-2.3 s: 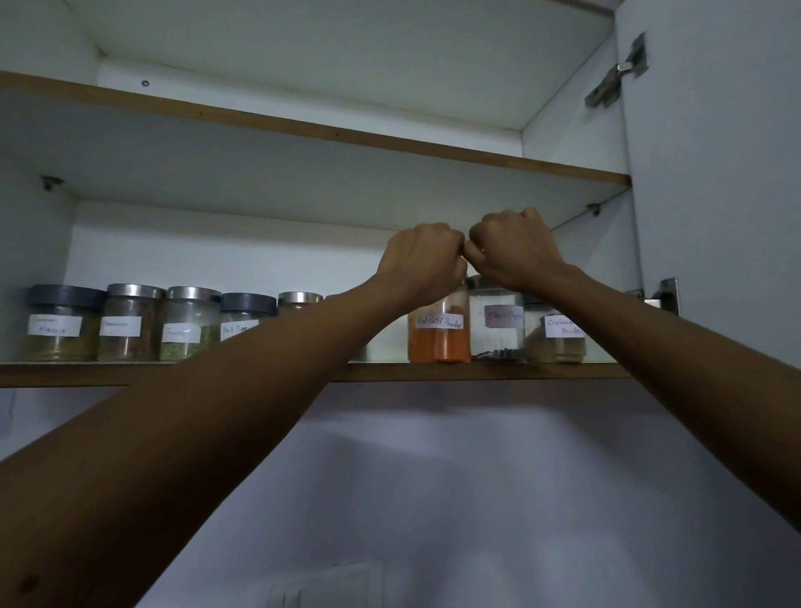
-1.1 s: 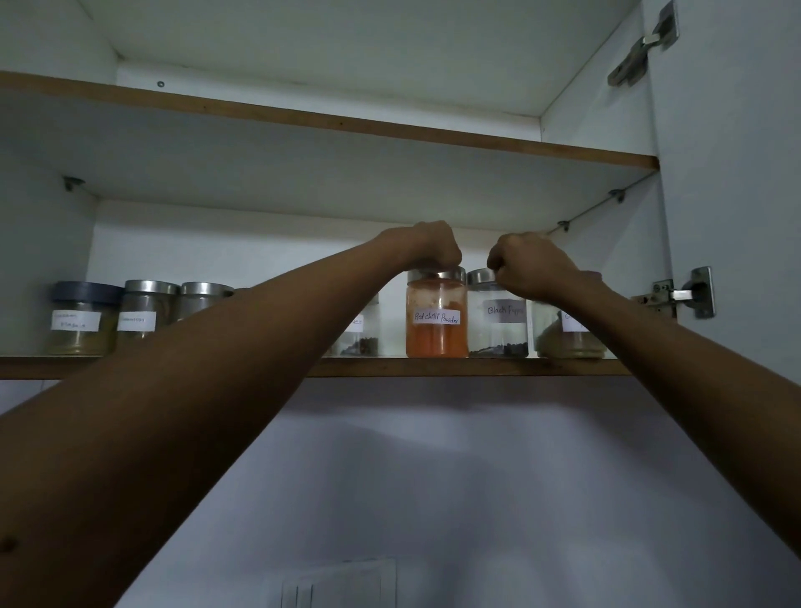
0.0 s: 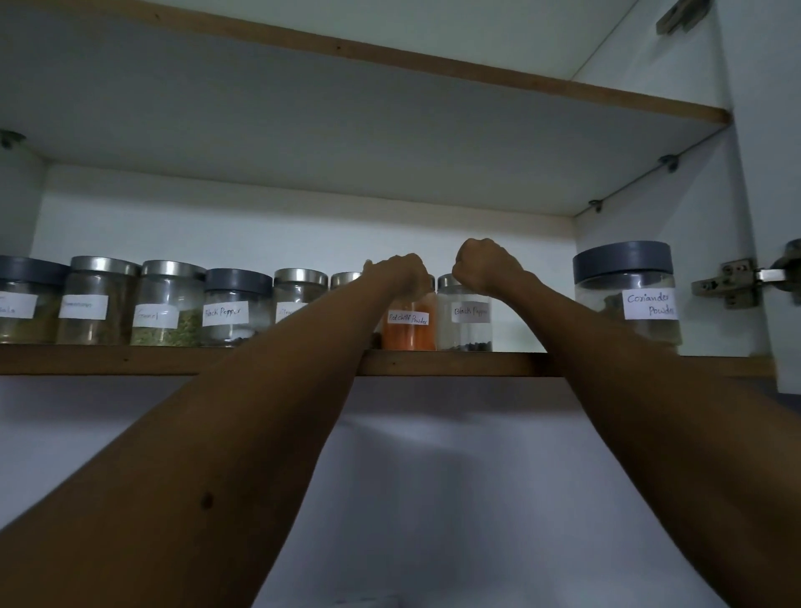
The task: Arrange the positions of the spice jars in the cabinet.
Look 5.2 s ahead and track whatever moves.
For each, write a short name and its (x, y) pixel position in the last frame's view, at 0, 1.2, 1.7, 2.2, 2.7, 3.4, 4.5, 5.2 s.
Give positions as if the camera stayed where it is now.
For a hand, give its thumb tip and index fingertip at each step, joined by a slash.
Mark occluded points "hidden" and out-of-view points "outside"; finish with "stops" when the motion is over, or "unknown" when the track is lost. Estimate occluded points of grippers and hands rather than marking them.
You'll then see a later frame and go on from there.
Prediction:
coriander powder jar with grey lid: (627, 298) (627, 298) (627, 298) (634, 300) (598, 305) (535, 319) (510, 321) (511, 319)
left hand: (421, 285)/(409, 292) (482, 317)/(470, 312) (510, 324)/(486, 346) (564, 382)/(509, 343) (567, 367)/(501, 348) (568, 364)/(497, 354) (567, 365)/(494, 357) (565, 364)/(504, 345)
right hand: (461, 267)/(470, 272) (471, 276)/(466, 255) (493, 239)/(475, 243) (647, 288)/(628, 239) (629, 297)/(601, 254) (546, 293)/(533, 284) (525, 309)/(520, 271) (663, 286)/(625, 298)

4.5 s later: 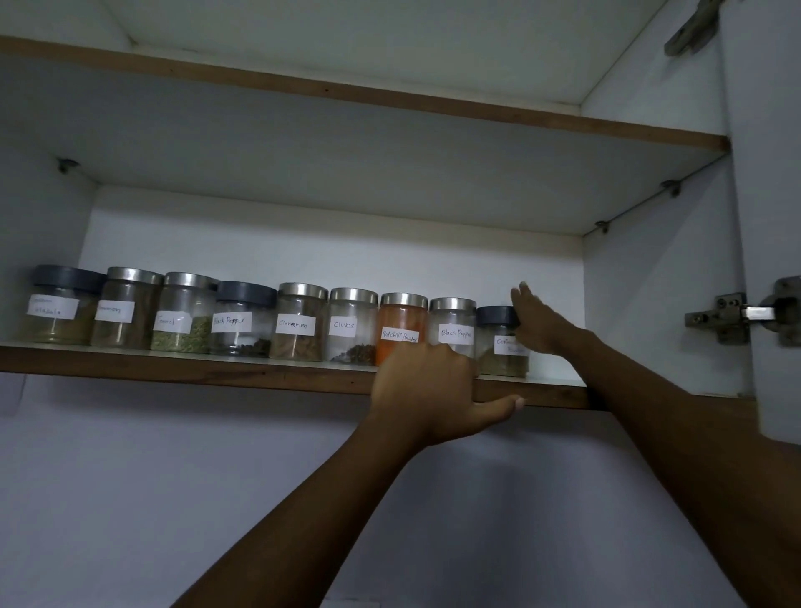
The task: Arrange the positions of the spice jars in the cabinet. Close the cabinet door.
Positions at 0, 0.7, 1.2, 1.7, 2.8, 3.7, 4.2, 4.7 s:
wooden cabinet door with white scuff: (768, 213) (768, 213) (768, 213) (768, 213) outside outside outside (583, 82)
left hand: (522, 394)/(463, 380) (521, 393)/(474, 368) outside/(794, 331) unknown
right hand: (515, 330)/(515, 292) (603, 326)/(570, 335) outside unknown

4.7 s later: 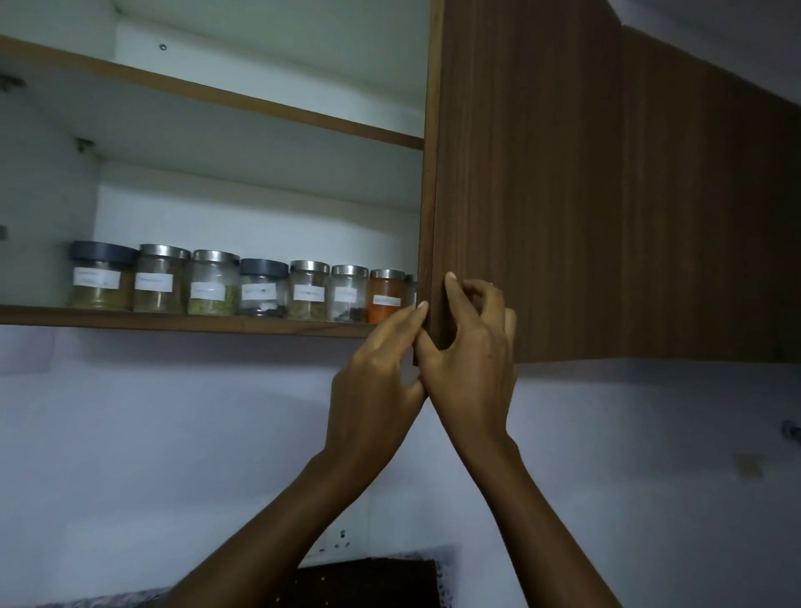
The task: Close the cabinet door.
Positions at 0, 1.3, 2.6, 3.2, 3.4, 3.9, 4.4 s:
wooden cabinet door with white scuff: (526, 176) (527, 207) hidden hidden hidden hidden hidden
left hand: (432, 363)/(421, 301) (387, 356)/(372, 311) outside unknown
right hand: (420, 323)/(449, 273) (372, 347)/(376, 319) unknown

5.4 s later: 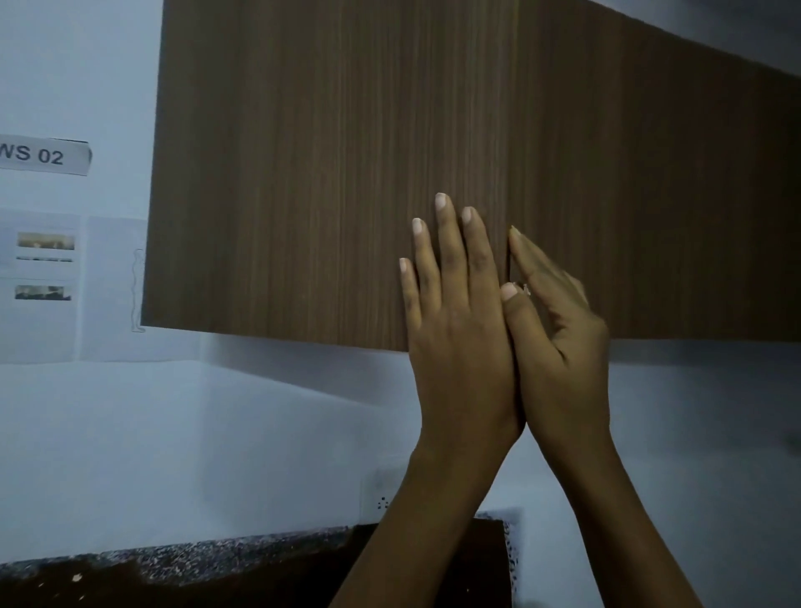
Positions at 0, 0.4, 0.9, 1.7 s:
plain wooden cabinet door: (332, 169) (349, 194) (349, 201) (326, 202)
left hand: (505, 277)/(461, 213) (510, 292)/(479, 246) (501, 312)/(477, 274) (465, 339)/(453, 303)
right hand: (510, 285)/(522, 223) (525, 301)/(519, 259) (501, 320)/(500, 279) (465, 340)/(475, 309)

